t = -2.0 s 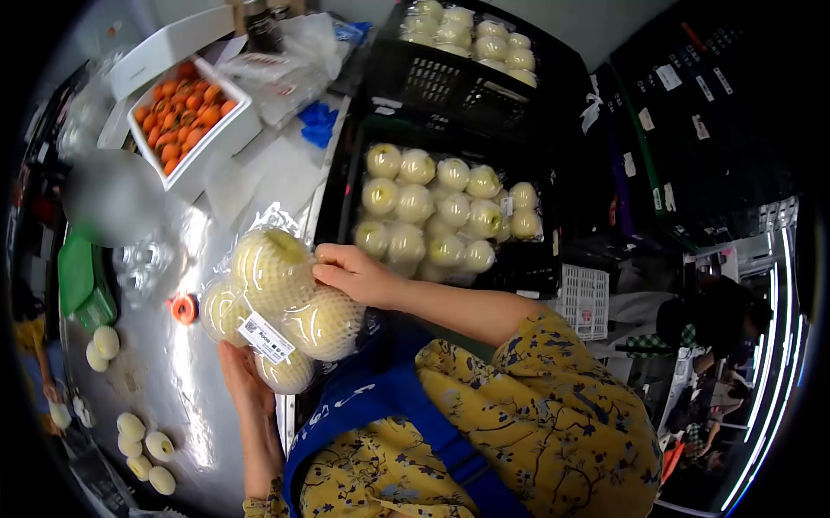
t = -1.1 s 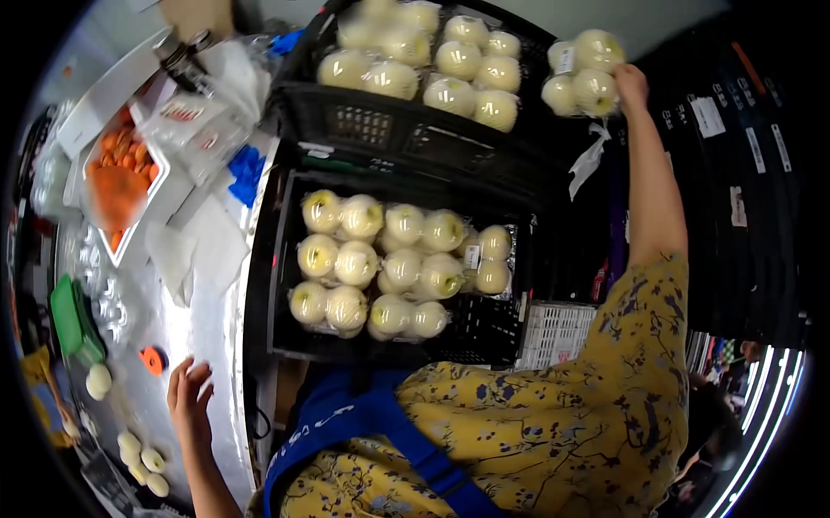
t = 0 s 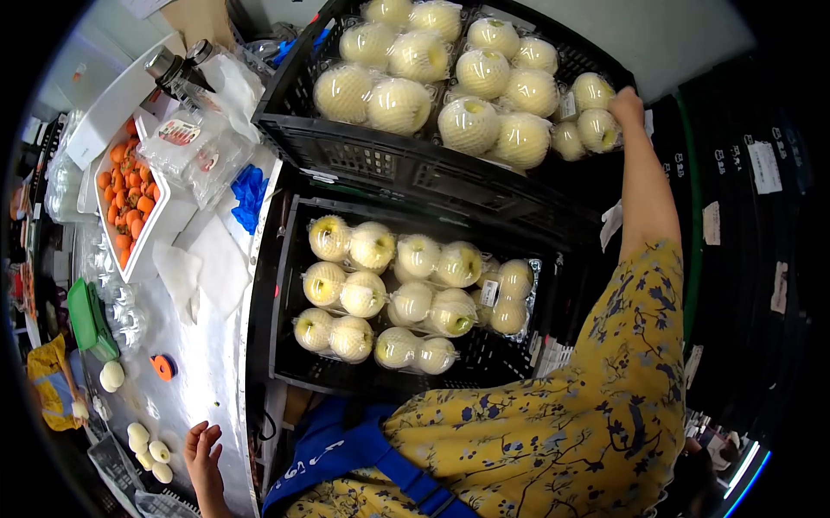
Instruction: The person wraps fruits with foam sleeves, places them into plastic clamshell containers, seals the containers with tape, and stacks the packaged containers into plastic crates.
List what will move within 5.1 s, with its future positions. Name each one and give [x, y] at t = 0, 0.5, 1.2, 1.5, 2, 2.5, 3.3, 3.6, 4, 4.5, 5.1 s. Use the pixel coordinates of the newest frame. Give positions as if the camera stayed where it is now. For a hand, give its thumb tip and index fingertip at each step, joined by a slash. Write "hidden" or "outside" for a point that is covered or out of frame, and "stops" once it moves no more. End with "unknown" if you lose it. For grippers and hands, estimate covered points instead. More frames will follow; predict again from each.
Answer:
open clear plastic clamshell: [128, 317] [128, 317] [128, 317] [128, 317] [128, 317] [122, 320] [174, 423] [175, 426] [167, 444] stops
yellow apple in foam sleeve: [137, 434] [137, 434] [137, 434] [137, 434] [137, 434] [137, 434] [137, 435] [140, 425] [131, 445] [174, 470] [174, 469]
left hand: [202, 434]/[203, 425] [203, 440]/[204, 431] [201, 467]/[204, 458] [196, 487]/[198, 479] [197, 490]/[197, 485] [188, 482]/[190, 477] [136, 433]/[121, 430] [148, 434]/[132, 419] [133, 450]/[124, 446] [167, 485]/[165, 461] [163, 485]/[164, 469]
right hand: [614, 96]/[620, 97] [569, 115]/[569, 94] [210, 226]/[185, 197] [189, 404]/[178, 397] [135, 360]/[128, 352] [130, 337]/[128, 329] [212, 456]/[201, 456] [210, 462]/[197, 456] [177, 461]/[166, 453] [173, 480]/[153, 465] [161, 471]/[159, 453]

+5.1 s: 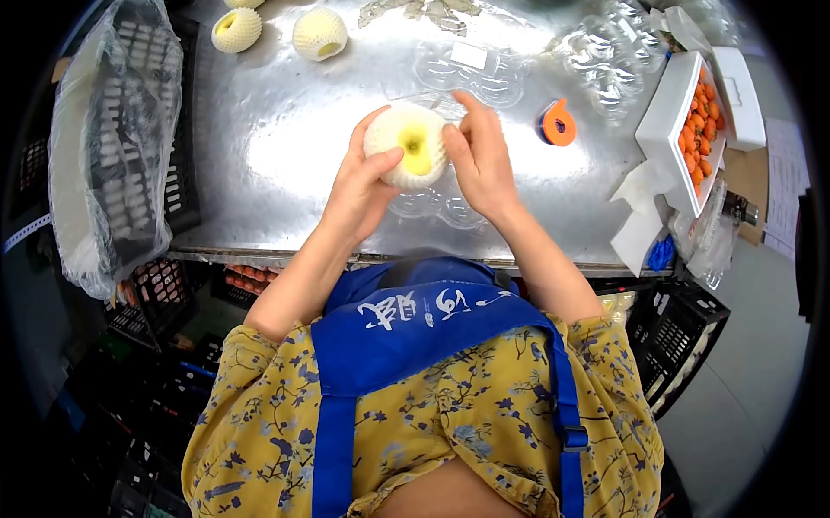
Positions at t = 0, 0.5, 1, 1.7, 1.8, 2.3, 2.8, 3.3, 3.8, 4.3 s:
yellow apple in foam sleeve: [407, 146] [393, 158] [409, 155] [431, 181] [423, 175] [428, 166] [407, 198] [397, 204] [400, 211] [436, 132]
left hand: [403, 149]/[391, 111] [405, 173]/[384, 125] [359, 134]/[415, 130] [443, 215]/[439, 147] [429, 201]/[428, 142] [359, 133]/[426, 143] [355, 161]/[425, 157] [411, 210]/[395, 167] [389, 196]/[378, 177] [397, 171]/[377, 139]
right hand: [435, 138]/[446, 111] [447, 157]/[439, 145] [456, 159]/[468, 115] [465, 134]/[421, 164] [452, 154]/[429, 159] [423, 217]/[443, 130] [451, 147]/[416, 150] [433, 211]/[442, 195] [421, 245]/[421, 188] [421, 146]/[450, 105]

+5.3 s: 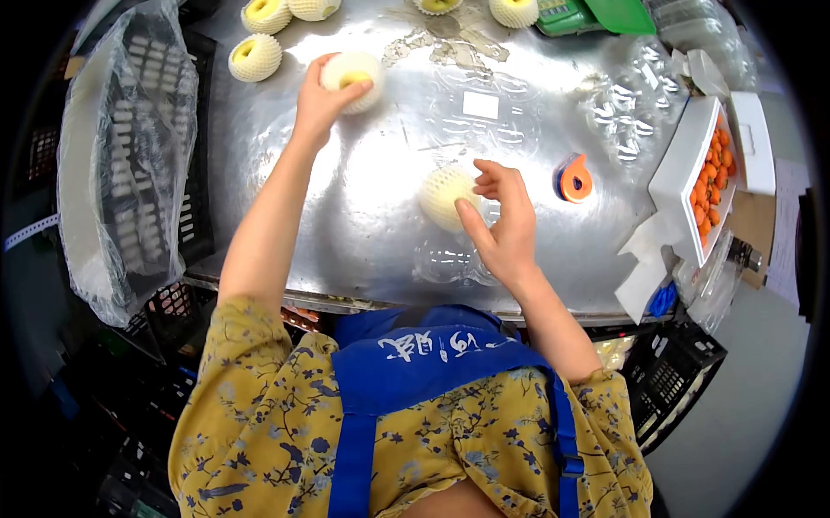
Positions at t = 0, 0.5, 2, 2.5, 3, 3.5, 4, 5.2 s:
yellow apple in foam sleeve: [351, 82] [419, 235] [482, 304] [439, 291] [462, 289] [447, 299] [447, 286] [525, 236]
left hand: [368, 88]/[341, 58] [418, 227]/[407, 177] [464, 324]/[464, 241] [380, 262]/[437, 223] [409, 240]/[456, 235] [393, 276]/[451, 249] [454, 268]/[430, 224] [472, 279]/[471, 220]
right hand: [450, 211]/[478, 160] [475, 215]/[465, 199] [510, 254]/[465, 244] [452, 312]/[485, 251] [462, 273]/[472, 225] [476, 248]/[443, 243] [458, 311]/[477, 239] [504, 236]/[537, 202]

